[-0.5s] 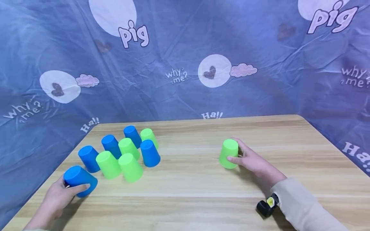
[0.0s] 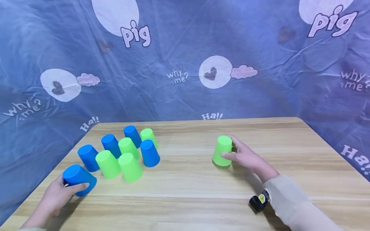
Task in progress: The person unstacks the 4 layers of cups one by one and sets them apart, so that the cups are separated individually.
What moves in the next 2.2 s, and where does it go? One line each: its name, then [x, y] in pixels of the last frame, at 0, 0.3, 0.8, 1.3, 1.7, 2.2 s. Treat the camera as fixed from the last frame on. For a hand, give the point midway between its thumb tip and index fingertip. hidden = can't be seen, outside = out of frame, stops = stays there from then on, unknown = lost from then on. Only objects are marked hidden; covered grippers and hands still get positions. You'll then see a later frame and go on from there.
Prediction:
green plastic cup: [223, 151] [212, 148] [195, 145] [179, 144] [172, 142] [168, 141]
right hand: [225, 147] [214, 144] [196, 141] [179, 140] [172, 137] [168, 136]

